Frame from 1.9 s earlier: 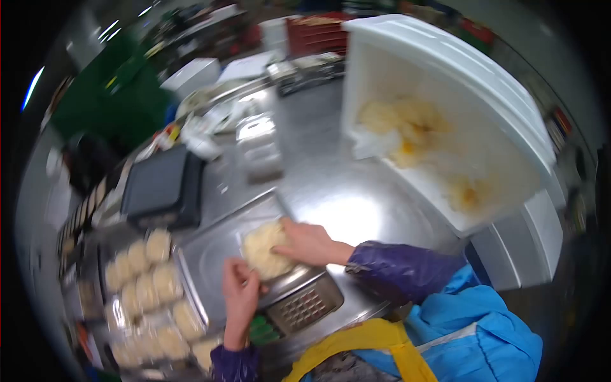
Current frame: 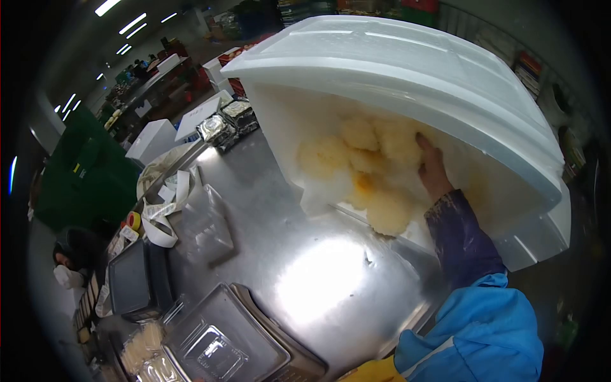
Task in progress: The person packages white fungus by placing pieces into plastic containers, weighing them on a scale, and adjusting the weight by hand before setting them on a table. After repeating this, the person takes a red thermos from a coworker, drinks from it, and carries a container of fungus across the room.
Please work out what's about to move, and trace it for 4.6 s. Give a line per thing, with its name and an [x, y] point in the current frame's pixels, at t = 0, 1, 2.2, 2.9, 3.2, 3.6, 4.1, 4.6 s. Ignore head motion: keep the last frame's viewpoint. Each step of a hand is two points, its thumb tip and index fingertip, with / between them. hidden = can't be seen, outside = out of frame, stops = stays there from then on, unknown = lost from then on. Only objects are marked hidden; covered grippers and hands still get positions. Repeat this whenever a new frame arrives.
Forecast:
white fungus piece: [401, 141] [224, 367] [385, 176] hidden hidden hidden hidden hidden
white fungus piece: hidden hidden hidden [371, 172] [281, 278] [231, 358] stops
left hand: [212, 381]/[206, 381] outside outside/[213, 372] outside/[213, 374] outside/[213, 373] outside/[210, 376] outside [227, 381]/[220, 372]
right hand: [419, 135]/[412, 135] [221, 342]/[221, 329] [387, 186]/[390, 167] [384, 161]/[378, 161] [276, 273]/[271, 261] [219, 350]/[212, 337] [248, 327]/[246, 320] [244, 347]/[240, 333]

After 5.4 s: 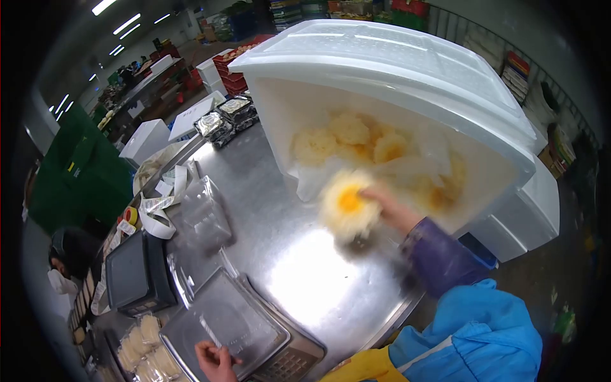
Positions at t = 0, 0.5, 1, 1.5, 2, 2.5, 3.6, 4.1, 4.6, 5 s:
white fungus piece: [349, 203] [397, 140] [397, 140] hidden hidden hidden hidden hidden hidden hidden
white fungus piece: [349, 129] [349, 129] [299, 210] [219, 342] [217, 356] [217, 356] [384, 141] hidden hidden hidden
white fungus piece: hidden hidden hidden hidden hidden hidden hidden hidden [350, 126] [277, 231]

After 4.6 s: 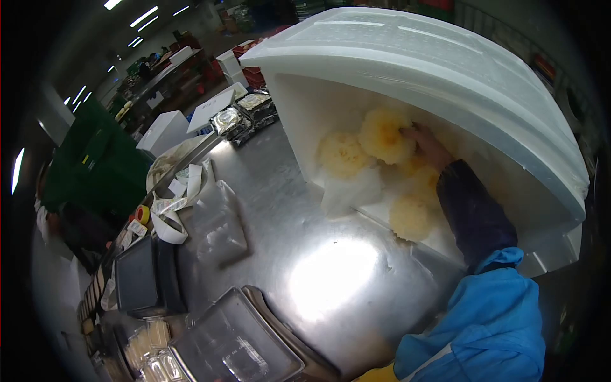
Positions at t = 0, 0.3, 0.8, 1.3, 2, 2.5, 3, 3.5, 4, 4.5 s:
white fungus piece: [387, 135] [297, 262] [235, 369] [235, 369] outside outside outside outside outside outside
clear plastic clamshell container: [244, 361] [244, 361] [244, 361] [244, 361] [244, 361] [244, 361] [244, 361] [244, 361] [240, 362] [224, 359]
left hand: outside/[220, 379] outside outside outside outside unknown
right hand: [403, 134]/[395, 130] [306, 269]/[298, 248] outside/[221, 377] [269, 356]/[258, 350] [239, 363]/[217, 354] unknown

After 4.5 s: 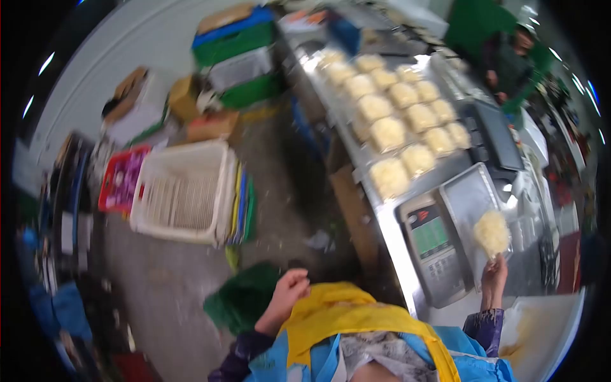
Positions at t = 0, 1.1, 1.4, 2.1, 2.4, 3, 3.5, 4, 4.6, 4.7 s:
white fungus piece: [492, 232] hidden hidden [109, 272] [102, 283] [68, 250] [59, 235] [54, 211] [50, 191] [49, 189]
clear plastic clamshell container: [492, 235] hidden hidden [123, 278] [116, 289] [77, 256] [66, 239] [58, 214] [54, 193] [52, 191]

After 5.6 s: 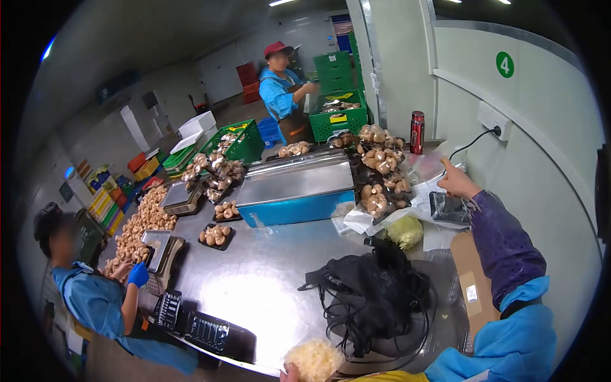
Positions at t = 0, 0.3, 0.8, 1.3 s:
white fungus piece: [313, 361] [313, 358] [313, 360] [303, 349]
clear plastic clamshell container: [313, 364] [313, 361] [313, 363] [303, 351]
left hand: [306, 373]/[293, 367] [305, 373]/[291, 367] [297, 372]/[295, 367] [280, 351]/[283, 346]
right hand: [442, 184]/[442, 160] [431, 186]/[431, 165] [427, 189]/[427, 170] [417, 189]/[415, 173]

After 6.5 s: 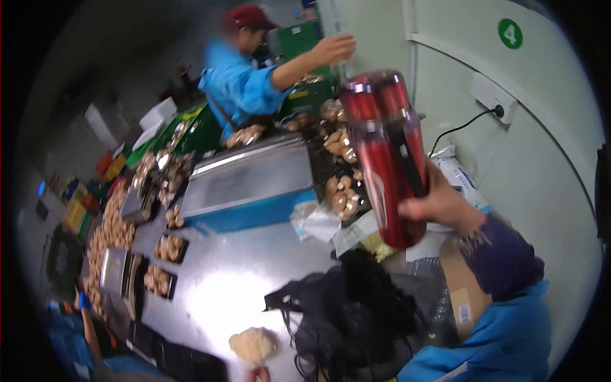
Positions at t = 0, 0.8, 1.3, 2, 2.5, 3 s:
white fungus piece: [253, 345] [253, 345] [253, 345] [249, 341] [236, 358] [233, 365]
clear plastic clamshell container: [253, 347] [253, 347] [253, 347] [248, 344] [235, 360] [232, 367]
red thermos: [391, 172] outside outside outside [284, 376] [263, 372]
red thermos lid: [374, 95] outside outside outside stops
left hand: [261, 347]/[234, 326] outside outside [247, 356]/[235, 341] [236, 376]/[223, 358] outside/[224, 365]
right hand: [401, 213]/[390, 151] outside outside/[280, 375] outside/[300, 377] outside/[278, 363] outside/[252, 358]

